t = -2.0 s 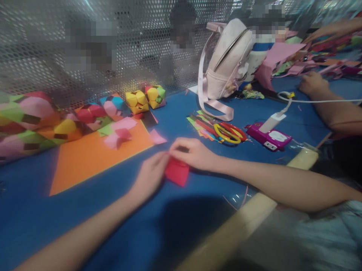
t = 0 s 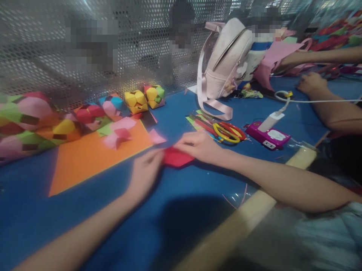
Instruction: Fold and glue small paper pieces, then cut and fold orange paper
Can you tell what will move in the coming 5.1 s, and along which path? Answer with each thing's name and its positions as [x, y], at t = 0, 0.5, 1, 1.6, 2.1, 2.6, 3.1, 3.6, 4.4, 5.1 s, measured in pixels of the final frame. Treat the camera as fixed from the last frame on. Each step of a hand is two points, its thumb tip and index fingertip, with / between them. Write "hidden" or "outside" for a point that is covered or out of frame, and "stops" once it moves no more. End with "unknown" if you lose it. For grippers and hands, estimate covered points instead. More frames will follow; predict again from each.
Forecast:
red folded paper piece: [176, 158] [181, 161] [171, 154] [169, 159] [169, 161] [169, 163] [170, 163] [170, 164] [170, 161] [170, 165]
left hand: [164, 153]/[168, 152] [170, 156]/[171, 151] [166, 157]/[163, 158] [167, 153]/[168, 154] [169, 154]/[167, 155] [168, 155]/[168, 159] [167, 154]/[169, 157] [167, 153]/[171, 155] [165, 154]/[170, 154] [171, 156]/[171, 158]
right hand: [175, 147]/[176, 153] [176, 150]/[177, 155] [173, 147]/[177, 145] [175, 157]/[172, 158] [173, 148]/[174, 152] [169, 151]/[171, 153] [169, 152]/[172, 153] stops

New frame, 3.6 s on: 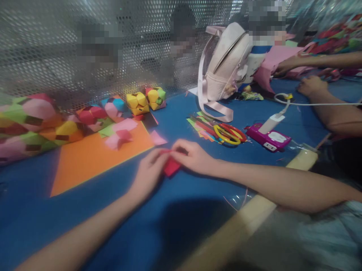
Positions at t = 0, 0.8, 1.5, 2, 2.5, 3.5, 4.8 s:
red folded paper piece: [171, 166] [171, 162] [171, 166] [172, 167] [176, 173] [171, 160] [176, 168]
left hand: [168, 154]/[172, 156] [166, 155]/[171, 155] [171, 157]/[172, 160] [172, 160]/[173, 162] [174, 163]/[176, 167] [168, 154]/[167, 153] [168, 163]/[166, 163]
right hand: [171, 154]/[173, 156] [172, 152]/[175, 156] [171, 154]/[174, 157] [170, 157]/[169, 159] [169, 157]/[172, 164] [171, 152]/[172, 157] [172, 154]/[172, 160]

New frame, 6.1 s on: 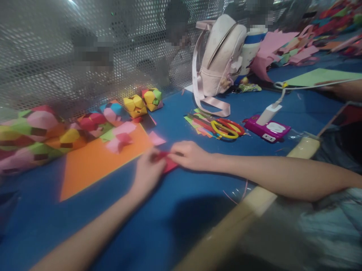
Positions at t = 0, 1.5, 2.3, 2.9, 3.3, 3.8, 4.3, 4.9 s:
red folded paper piece: [169, 163] [175, 134] [168, 132] [168, 132] [165, 131] [168, 128] [167, 133] [165, 135]
pink folded paper piece: [156, 139] [156, 139] [156, 139] [152, 142] [149, 140] [153, 141] [155, 140] [163, 145]
right hand: [169, 156]/[175, 160] [177, 129]/[183, 136] [170, 129]/[175, 135] [170, 127]/[173, 134] [171, 127]/[174, 135] [172, 126]/[175, 129] [169, 129]/[173, 133] [171, 133]/[175, 134]

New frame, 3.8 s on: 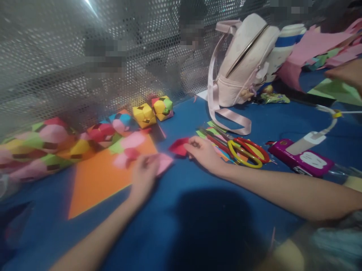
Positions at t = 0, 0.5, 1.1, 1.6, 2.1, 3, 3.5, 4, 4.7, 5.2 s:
red folded paper piece: [179, 148] [179, 154] [176, 156] [176, 161] [172, 159] [171, 167] [172, 165] [167, 165] [172, 165] [171, 162]
pink folded paper piece: [163, 163] [166, 161] [175, 171] [170, 170] [170, 170] [178, 177] [175, 174] [174, 173] [176, 175] [176, 171]
left hand: [158, 160]/[156, 159] [164, 161]/[164, 158] [169, 165]/[167, 170] [168, 166]/[164, 157] [168, 166]/[168, 163] [173, 172]/[174, 168] [172, 173]/[170, 169] [167, 171]/[169, 167] [174, 168]/[175, 163] [173, 166]/[172, 164]
right hand: [184, 146]/[188, 149] [181, 150]/[186, 154] [183, 154]/[187, 156] [175, 169]/[181, 168] [174, 167]/[183, 169] [177, 167]/[178, 174] [176, 166]/[181, 173] [175, 168]/[181, 172] [179, 165]/[178, 170] [180, 162]/[185, 166]

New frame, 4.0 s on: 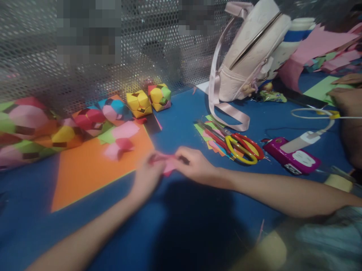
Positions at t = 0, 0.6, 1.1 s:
left hand: [163, 163]/[164, 160] [171, 161]/[171, 156] [169, 159]/[167, 157]
right hand: [171, 160]/[177, 165] [176, 158]/[174, 163] [177, 155]/[182, 159]

